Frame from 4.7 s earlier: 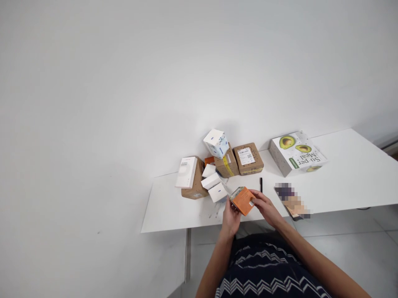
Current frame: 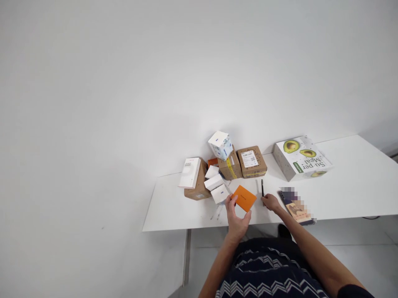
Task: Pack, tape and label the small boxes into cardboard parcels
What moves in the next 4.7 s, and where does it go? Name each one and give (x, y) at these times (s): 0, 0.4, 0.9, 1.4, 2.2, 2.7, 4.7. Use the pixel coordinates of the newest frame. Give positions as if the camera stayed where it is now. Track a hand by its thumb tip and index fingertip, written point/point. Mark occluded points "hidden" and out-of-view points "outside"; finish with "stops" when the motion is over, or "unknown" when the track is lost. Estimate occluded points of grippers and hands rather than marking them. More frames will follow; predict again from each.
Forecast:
black marker pen: (262, 191) (274, 197) (258, 203) (256, 200) (265, 190) (267, 185) (267, 185)
smartphone with illustrated case: (296, 207) (296, 207) (296, 207) (296, 207) (296, 207) (293, 203) (265, 207)
left hand: (247, 212)/(236, 196) (250, 211)/(244, 198) (251, 214)/(246, 198) (251, 214)/(246, 198) (251, 213)/(246, 199) (250, 211)/(244, 197) (251, 211)/(243, 195)
right hand: (262, 198)/(264, 201) (259, 193)/(260, 193) (249, 199)/(251, 201) (249, 198)/(251, 200) (267, 195)/(269, 199) (287, 204)/(294, 199) (266, 198)/(259, 199)

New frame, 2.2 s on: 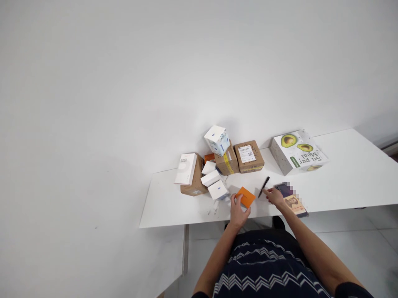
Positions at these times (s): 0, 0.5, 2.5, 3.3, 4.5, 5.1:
small orange printed box: (245, 198) (245, 196) (245, 195) (247, 152) (247, 145) (247, 145)
smartphone with illustrated case: (292, 200) (289, 198) (263, 203) (285, 200) (292, 199) (292, 199)
white avocado-print Super Meal box: (298, 151) (298, 151) (298, 151) (298, 151) (309, 165) (261, 205)
left hand: (248, 209)/(243, 195) (247, 206)/(241, 192) (248, 206)/(240, 191) (253, 160)/(244, 148) (285, 184)/(280, 168) (232, 198)/(237, 193)
right hand: (263, 190)/(266, 193) (283, 198)/(290, 193) (264, 194)/(256, 194) (282, 187)/(288, 182) unknown

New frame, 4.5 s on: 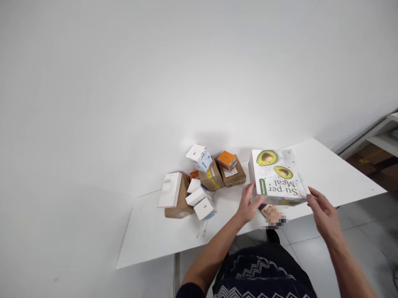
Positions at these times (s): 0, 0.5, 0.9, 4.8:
white avocado-print Super Meal box: (277, 176) (241, 222) (234, 229) (235, 215)
left hand: (261, 196)/(256, 181) (215, 217)/(220, 211) (209, 226)/(214, 219) (206, 227)/(212, 216)

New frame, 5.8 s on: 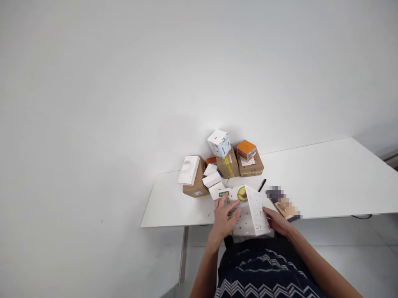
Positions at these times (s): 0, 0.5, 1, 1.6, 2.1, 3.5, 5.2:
black marker pen: (262, 185) (262, 185) (261, 182) (285, 183) (263, 183) (264, 186) (259, 181)
smartphone with illustrated case: (283, 204) (283, 204) (283, 204) (283, 204) (283, 204) (283, 204) (255, 196)
white avocado-print Super Meal box: (248, 211) (249, 207) (248, 203) (249, 199) (248, 197) hidden hidden
left hand: (240, 210)/(239, 201) (254, 221)/(250, 207) (255, 226)/(251, 205) (253, 219)/(253, 203) (262, 215)/(253, 196) unknown
right hand: (262, 208)/(259, 210) (260, 203)/(256, 204) (255, 188)/(258, 190) (272, 184)/(273, 185) (251, 183)/(251, 185) (262, 195)/(264, 196) (255, 190)/(247, 190)

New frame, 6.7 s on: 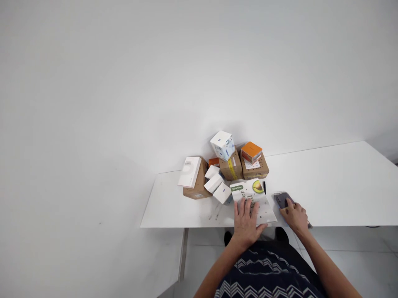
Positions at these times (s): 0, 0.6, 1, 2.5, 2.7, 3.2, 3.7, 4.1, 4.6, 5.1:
small orange printed box: (251, 151) (251, 151) (251, 151) (251, 151) (253, 155) (252, 190) (238, 203) (245, 198) (244, 204) (241, 200)
white avocado-print Super Meal box: (252, 204) (254, 204) (298, 199) (301, 154) stops
left hand: (267, 225)/(258, 203) (241, 216)/(239, 210) (286, 229)/(275, 203) (257, 216)/(256, 213) (251, 216)/(251, 213) (236, 194)/(237, 188) (233, 206)/(231, 195) (228, 204)/(232, 192) (235, 207)/(232, 194) (235, 204)/(235, 198)
right hand: (283, 207)/(288, 199) (272, 206)/(266, 202) (324, 207)/(317, 195) (249, 160)/(252, 147) (254, 162)/(256, 151) (259, 200)/(254, 185) (249, 213)/(239, 196) (253, 191)/(247, 186) (251, 199)/(240, 210) (248, 202)/(250, 189)

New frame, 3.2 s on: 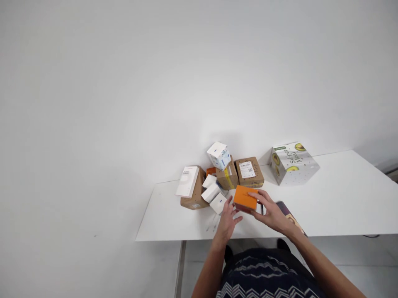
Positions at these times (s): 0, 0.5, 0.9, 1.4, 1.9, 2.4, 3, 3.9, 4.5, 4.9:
small orange printed box: (246, 199) (233, 212) (239, 207) (239, 213) (236, 210) (241, 210) (233, 216) (244, 214) (242, 213) (234, 215)
black marker pen: (262, 208) (262, 208) (262, 208) (262, 208) (262, 208) (262, 208) (262, 208) (262, 208) (262, 208) (259, 200)
left hand: (231, 204)/(233, 197) (228, 216)/(227, 204) (223, 213)/(227, 202) (230, 217)/(228, 204) (230, 214)/(231, 207) (228, 213)/(225, 202) (222, 213)/(222, 202) (226, 213)/(230, 205) (232, 223)/(228, 205) (223, 211)/(232, 211)
right hand: (253, 209)/(248, 194) (243, 223)/(234, 205) (247, 200)/(243, 196) (246, 208)/(236, 220) (243, 212)/(246, 198) (249, 206)/(239, 209) (243, 213)/(237, 221) (251, 202)/(238, 206) (243, 218)/(239, 224) (257, 209)/(260, 208)

